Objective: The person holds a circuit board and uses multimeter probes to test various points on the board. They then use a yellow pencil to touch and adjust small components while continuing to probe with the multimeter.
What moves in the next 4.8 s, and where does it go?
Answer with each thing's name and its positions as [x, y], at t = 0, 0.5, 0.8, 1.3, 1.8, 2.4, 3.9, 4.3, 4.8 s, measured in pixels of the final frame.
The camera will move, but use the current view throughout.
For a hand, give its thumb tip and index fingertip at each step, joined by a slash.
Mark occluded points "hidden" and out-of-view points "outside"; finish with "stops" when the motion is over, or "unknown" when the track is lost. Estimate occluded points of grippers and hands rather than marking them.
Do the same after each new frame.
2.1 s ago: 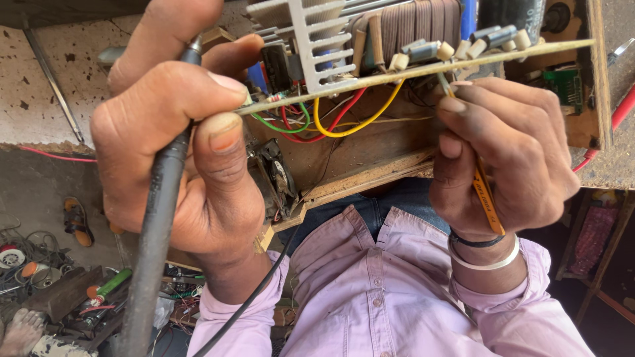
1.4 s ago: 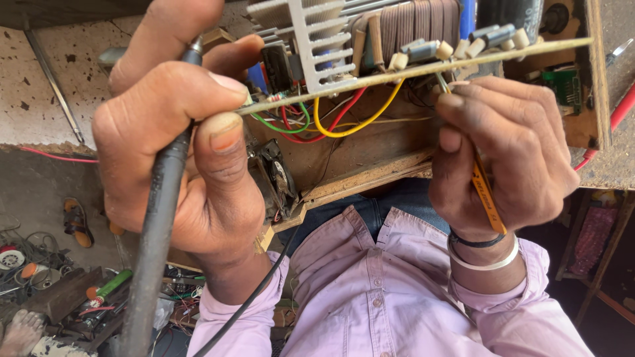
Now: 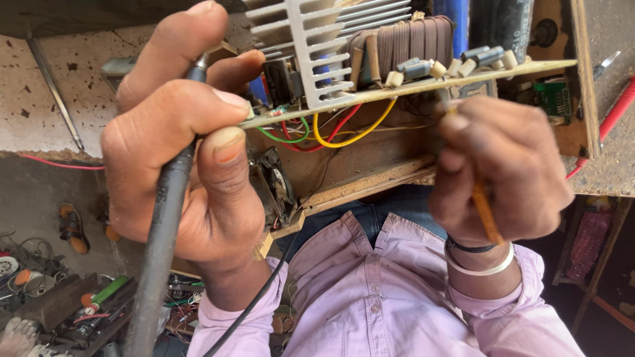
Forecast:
yellow tweezers: [471, 172] [468, 169] [483, 169] [478, 164] [481, 167] [487, 166] stops
left hand: [225, 146]/[215, 93] [224, 139]/[213, 91] [226, 137]/[217, 92] [231, 137]/[220, 93] [235, 136]/[224, 89] [234, 137]/[224, 93] [226, 137]/[214, 91] stops
right hand: [451, 131]/[459, 118] [454, 130]/[464, 113] [467, 125]/[475, 106] [464, 120]/[472, 105] [466, 120]/[472, 105] [472, 120]/[477, 106] [483, 107]/[471, 101] [481, 118]/[480, 99] [477, 113]/[475, 98]

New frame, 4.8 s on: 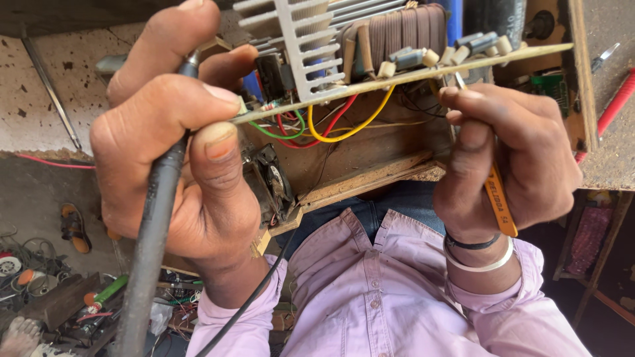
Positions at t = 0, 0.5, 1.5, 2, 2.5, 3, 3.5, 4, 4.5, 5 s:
circuit board with heatsink and coil: [387, 65] [387, 67] [391, 69] [394, 68] [392, 68] [393, 69] [394, 63] [392, 68] [402, 60] [399, 59]
dark grey soldering iron: [159, 203] [163, 205] [158, 205] [164, 204] [162, 206] [163, 207] [163, 210] [155, 221] [151, 210] [151, 214]
yellow tweezers: [488, 162] [486, 163] [480, 163] [480, 163] [481, 162] [485, 163] [485, 158] [516, 179] [575, 161] [510, 161]
right hand: [479, 110]/[477, 95] [468, 120]/[470, 100] [459, 118]/[467, 102] [463, 114]/[468, 101] [468, 108]/[469, 100] [476, 101]/[470, 98] [474, 100]/[464, 96] [498, 161]/[543, 126] [550, 151]/[599, 123] [487, 126]/[521, 112]

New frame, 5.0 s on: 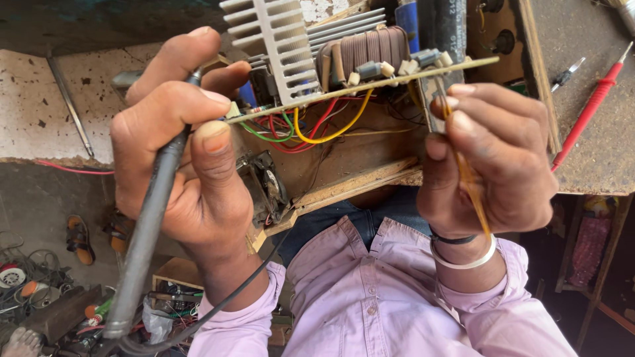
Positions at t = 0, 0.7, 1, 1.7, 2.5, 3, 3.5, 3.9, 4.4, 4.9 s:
yellow tweezers: [461, 159] [478, 160] [476, 158] [485, 157] [480, 159] [475, 159] [466, 162] [434, 175] [422, 186] [414, 169]
left hand: [214, 135]/[205, 101] [212, 137]/[206, 101] [209, 134]/[207, 103] [209, 127]/[215, 102] [213, 130]/[215, 103] [214, 125]/[219, 102] [214, 128]/[219, 103] [213, 128]/[217, 104] [211, 128]/[219, 103] [217, 129]/[223, 101]
right hand: [440, 129]/[467, 118] [447, 130]/[475, 118] [447, 126]/[471, 112] [453, 123]/[477, 108] [448, 126]/[474, 111] [446, 125]/[472, 115] [437, 137]/[469, 120] [401, 160]/[439, 131] [389, 165]/[415, 141] [381, 153]/[388, 135]

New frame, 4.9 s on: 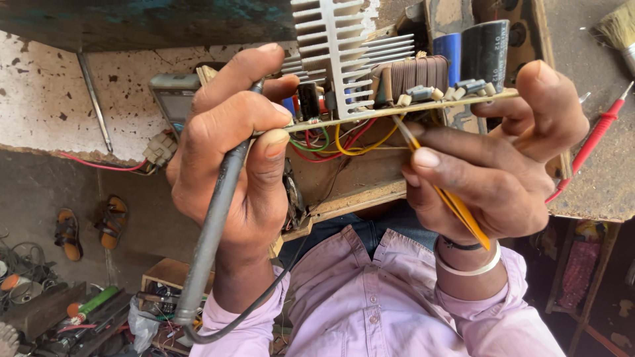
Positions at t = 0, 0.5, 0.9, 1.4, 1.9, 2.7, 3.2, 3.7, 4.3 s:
right hand: [409, 167]/[417, 151] [414, 158]/[424, 144] [401, 161]/[404, 144] [394, 161]/[399, 144] [409, 147]/[416, 142] [411, 150]/[419, 142] [411, 151]/[421, 140] [409, 146]/[417, 137] [402, 156]/[406, 144]

